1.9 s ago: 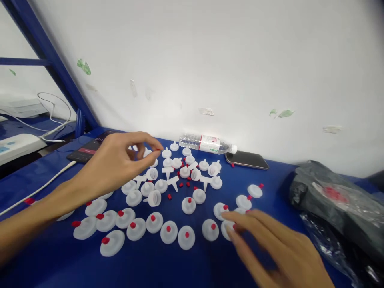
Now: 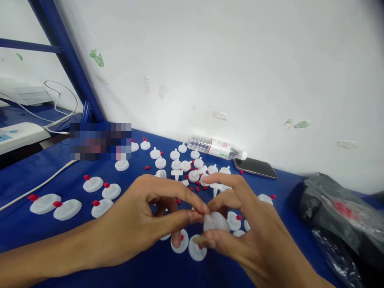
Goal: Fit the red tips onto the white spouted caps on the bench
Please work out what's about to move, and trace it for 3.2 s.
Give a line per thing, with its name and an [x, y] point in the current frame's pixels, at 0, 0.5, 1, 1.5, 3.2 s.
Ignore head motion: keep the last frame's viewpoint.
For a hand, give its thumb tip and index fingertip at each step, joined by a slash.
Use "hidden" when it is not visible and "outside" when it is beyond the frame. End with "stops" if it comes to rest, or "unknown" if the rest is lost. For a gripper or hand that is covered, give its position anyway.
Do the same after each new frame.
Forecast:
white spouted cap: [216, 224] [212, 221] [219, 200] [213, 207] [213, 207]
white spouted cap: [226, 189] [226, 189] hidden hidden [237, 200]
small red tip: [203, 215] [201, 206] [212, 190] [217, 203] hidden
left hand: [201, 212]/[208, 217] [200, 204]/[196, 178] [173, 166]/[180, 171] [179, 170]/[184, 183] [182, 198]/[186, 206]
right hand: [190, 235]/[200, 186] [196, 233]/[194, 204] [214, 203]/[207, 190] [215, 210]/[210, 205] [216, 201]/[221, 181]

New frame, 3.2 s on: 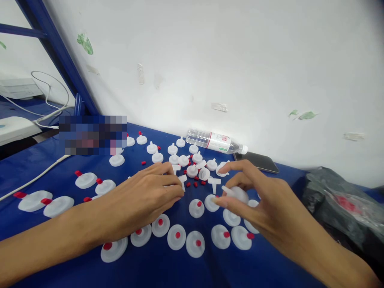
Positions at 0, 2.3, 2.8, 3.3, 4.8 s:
white spouted cap: [236, 196] [133, 163] stops
white spouted cap: hidden [132, 183] [132, 183] [132, 183] [156, 155]
left hand: [179, 194]/[183, 202] [133, 156]/[130, 162] [140, 154]/[135, 152] unknown
right hand: [214, 198]/[219, 176] [226, 194]/[219, 179] [225, 191]/[218, 186] [211, 195]/[198, 186] [201, 181]/[199, 186]

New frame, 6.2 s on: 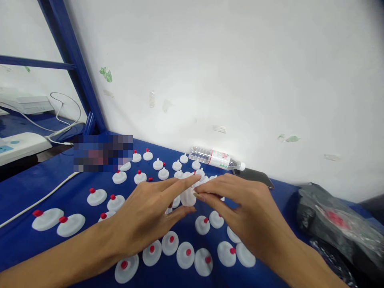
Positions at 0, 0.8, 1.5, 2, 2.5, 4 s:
white spouted cap: [188, 196] [238, 201] stops
white spouted cap: [227, 183] [227, 183] [227, 183] [227, 183] [230, 182] [188, 196]
small red tip: [194, 191] [226, 195] [243, 197] stops
small red tip: [241, 184] [241, 184] [241, 184] hidden hidden [204, 190]
left hand: [187, 204]/[201, 176] [179, 197]/[198, 186] [180, 197]/[196, 195] [180, 197]/[195, 195] [181, 196]/[195, 196] [187, 202]/[198, 180]
right hand: [202, 195]/[194, 199] [243, 197]/[242, 200] [247, 181]/[247, 185] [240, 178]/[239, 182] [227, 173]/[228, 176] [205, 195]/[203, 196]

